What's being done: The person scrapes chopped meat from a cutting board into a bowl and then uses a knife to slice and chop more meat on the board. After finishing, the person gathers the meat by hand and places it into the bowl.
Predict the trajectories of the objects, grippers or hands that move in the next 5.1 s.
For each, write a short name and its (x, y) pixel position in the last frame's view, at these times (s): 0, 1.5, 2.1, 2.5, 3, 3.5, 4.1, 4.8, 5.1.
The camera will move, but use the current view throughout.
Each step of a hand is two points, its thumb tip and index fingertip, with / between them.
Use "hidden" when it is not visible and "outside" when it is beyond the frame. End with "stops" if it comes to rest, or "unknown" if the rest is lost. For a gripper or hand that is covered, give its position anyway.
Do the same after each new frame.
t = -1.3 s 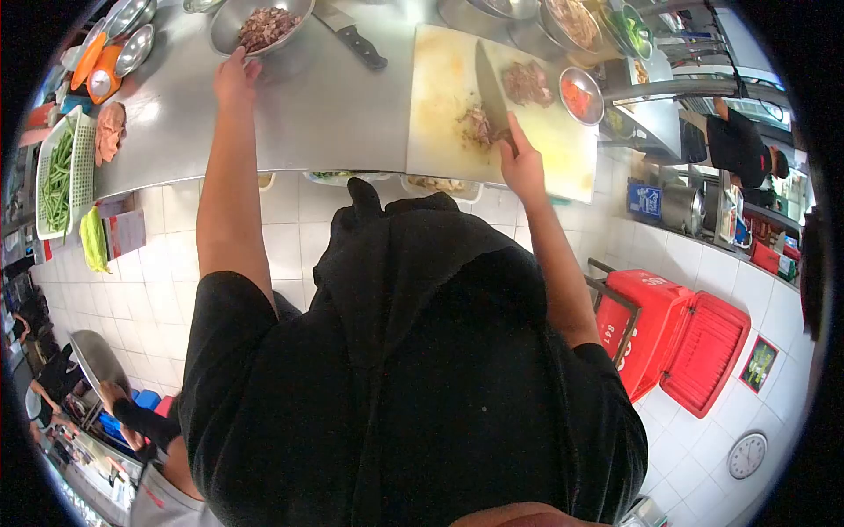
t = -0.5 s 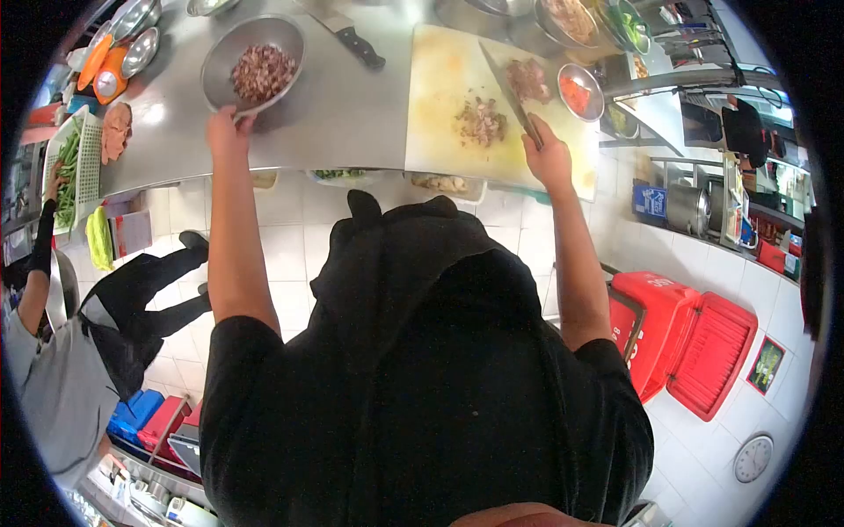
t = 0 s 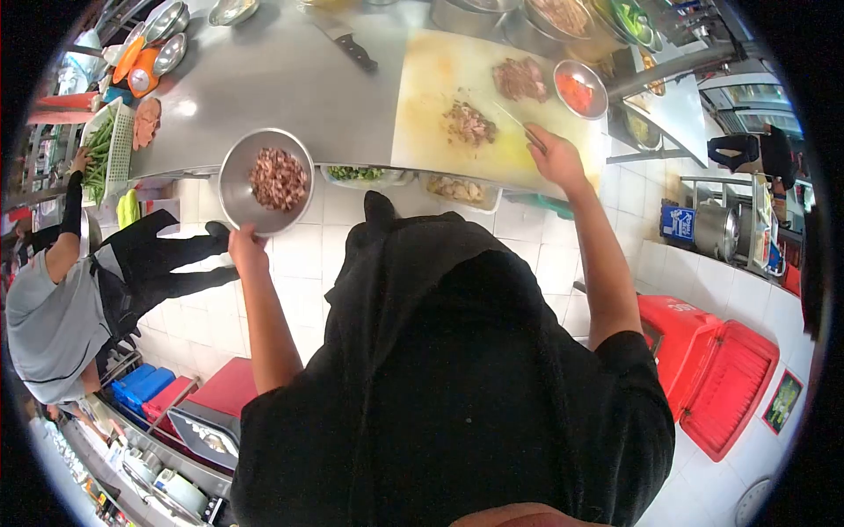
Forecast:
steel mixing bowl of chopped meat: (266, 182) (410, 205) (378, 221) (310, 216) (279, 136) (291, 91) stops
large chef's knife: (514, 120) (457, 149) (522, 159) (545, 167) (482, 147) (475, 143) (487, 139) (500, 97) (491, 100)
small pile of chopped meat: (468, 123) (415, 190) hidden hidden hidden hidden hidden hidden hidden
left hand: (257, 229)/(252, 222) (378, 227)/(373, 232) (346, 255)/(344, 254) (285, 258)/(282, 255) (256, 182)/(255, 182) (251, 129)/(259, 133) (242, 183)/(253, 182) (310, 273)/(316, 274) (333, 292)/(340, 292)
right hand: (532, 148)/(527, 125) (487, 181)/(471, 161) (539, 198)/(531, 193) (558, 209)/(567, 193) (500, 189)/(509, 170) (488, 190)/(499, 169) (507, 169)/(521, 159) (524, 121)/(531, 108) (517, 117)/(519, 103)

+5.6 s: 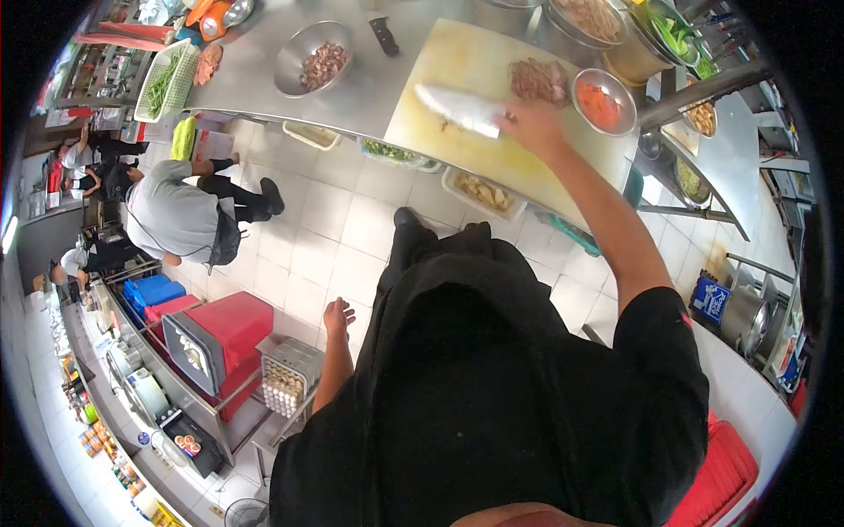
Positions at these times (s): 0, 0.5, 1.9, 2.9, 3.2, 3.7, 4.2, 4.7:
large chef's knife: (464, 109) (499, 108) (507, 154) (671, 204) (610, 220) (578, 265) (622, 263) (612, 190)
left hand: (337, 296)/(344, 299) (334, 289)/(340, 292) (314, 285)/(319, 288) (348, 272)/(343, 272) (346, 215)/(349, 216) (424, 143)/(424, 137) (503, 80)/(515, 68) (496, 76)/(510, 76)
right hand: (500, 117)/(505, 102) (519, 128)/(528, 111) (506, 182)/(524, 188) (647, 238)/(653, 233) (600, 248)/(606, 241) (566, 289)/(570, 281) (587, 279)/(601, 282) (569, 233)/(591, 226)

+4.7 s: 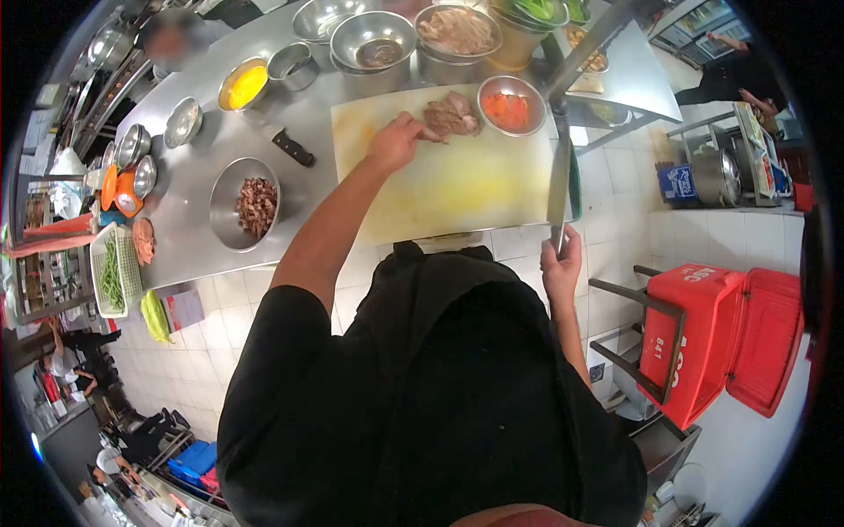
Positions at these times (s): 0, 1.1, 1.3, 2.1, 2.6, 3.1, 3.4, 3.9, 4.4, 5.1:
large chef's knife: (559, 184) (407, 114) (409, 141) (421, 140) (403, 145) (407, 141) (438, 132) (458, 152) (472, 167) (433, 145)
slice of cooked meat: (433, 134) (432, 166) (427, 167) (435, 171) (425, 171) (427, 166) (429, 165) (425, 175) (440, 178) (443, 175)
left hand: (412, 139)/(423, 133) (416, 181)/(416, 162) (418, 180)/(423, 166) (422, 182)/(427, 168) (413, 193)/(414, 176) (419, 186)/(421, 170) (418, 183)/(419, 169) (432, 177)/(430, 167) (443, 180)/(443, 170) (440, 182)/(436, 180)
right hand: (544, 241)/(558, 225) (458, 176)/(446, 144) (455, 186)/(440, 160) (455, 171)/(445, 140) (449, 186)/(435, 157) (444, 181)/(431, 149) (468, 181)/(465, 143) (490, 210)/(487, 175) (495, 211)/(489, 181) (469, 190)/(457, 162)

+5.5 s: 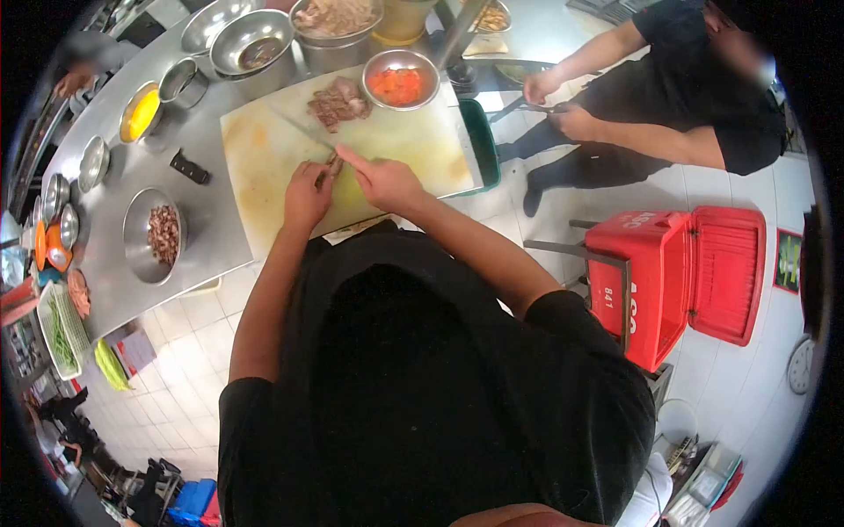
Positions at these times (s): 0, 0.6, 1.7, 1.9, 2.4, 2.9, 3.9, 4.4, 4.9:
large chef's knife: (306, 132) (306, 135) (304, 119) (299, 132) (307, 127) (305, 119) (289, 134) (305, 144) (300, 145)
slice of cooked meat: (332, 167) (330, 169) (325, 169) (323, 172) (322, 170) (321, 169) (313, 178) stops
left hand: (328, 177)/(326, 171) (328, 176)/(325, 172) (326, 179)/(325, 175) (326, 177)/(325, 173) (327, 180)/(325, 173) (317, 163)/(316, 155) (304, 179)/(299, 170) (323, 180)/(322, 177) (324, 180)/(322, 177)
right hand: (358, 175)/(340, 145) (357, 178)/(340, 148) (346, 158)/(330, 124) (345, 167)/(327, 139) (350, 164)/(334, 133) (349, 161)/(335, 126) (330, 162)/(314, 134) (352, 180)/(335, 151) (350, 179)/(330, 152)

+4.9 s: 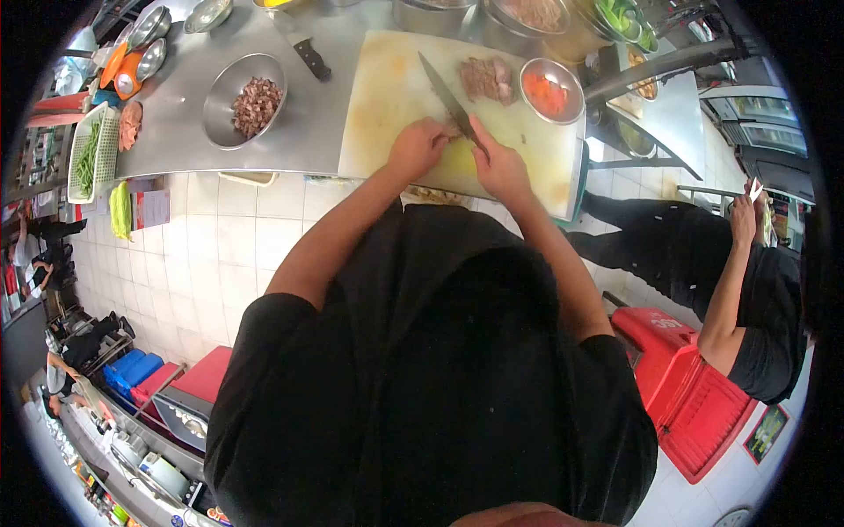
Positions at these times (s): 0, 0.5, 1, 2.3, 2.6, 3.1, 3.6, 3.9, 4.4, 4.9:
large chef's knife: (447, 95) (447, 88) (441, 88) (433, 96) (431, 95) (446, 79) (447, 76) (437, 114) (512, 152) (504, 155)
left hand: (448, 137)/(447, 134) (445, 140)/(445, 138) (438, 145)/(438, 140) (423, 150)/(422, 147) (420, 154)/(417, 151) (414, 157)/(412, 150) (411, 155)/(409, 148) (403, 146)/(404, 137) (418, 109)/(419, 93) (446, 107)/(447, 91)
right hand: (476, 150)/(472, 117) (477, 153)/(476, 115) (470, 162)/(469, 123) (464, 164)/(460, 129) (460, 161)/(459, 124) (468, 145)/(473, 106) (469, 130)/(473, 94) (475, 162)/(467, 136) (514, 220)/(521, 193) (503, 217)/(519, 193)

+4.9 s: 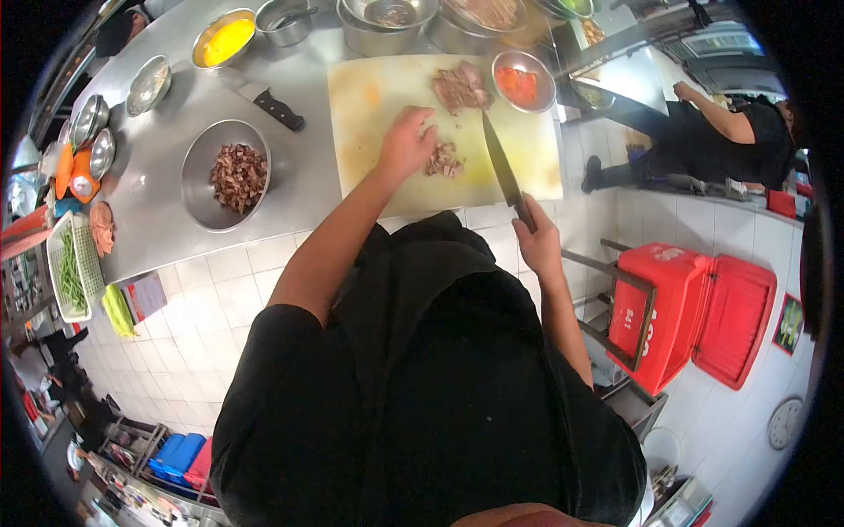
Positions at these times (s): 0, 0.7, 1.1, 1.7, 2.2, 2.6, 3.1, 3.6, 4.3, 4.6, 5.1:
large chef's knife: (501, 162) (506, 158) (492, 174) (437, 144) (371, 143) (377, 145) (368, 154) (419, 118) (396, 129) (397, 104) (402, 102)
strip of cooked meat: hidden (442, 93) (404, 104) (398, 166) (393, 166) (389, 170) (389, 172) (398, 157) (414, 153) (411, 149) (409, 156)
left hand: (436, 130)/(432, 113) (447, 107)/(441, 97) (408, 109)/(399, 106) (395, 172)/(388, 173) (387, 185)/(381, 181) (383, 180)/(375, 174) (383, 183)/(374, 178) (399, 159)/(391, 153) (416, 164)/(411, 157) (407, 170)/(404, 162) (405, 178)/(403, 171)
right hand: (516, 221)/(524, 194) (528, 206)/(528, 182) (535, 211)/(524, 191) (476, 196)/(468, 162) (424, 192)/(407, 159) (422, 184)/(406, 152) (419, 193)/(400, 164) (456, 178)/(453, 141) (440, 170)/(426, 143) (443, 167)/(433, 132) (447, 172)/(443, 134)

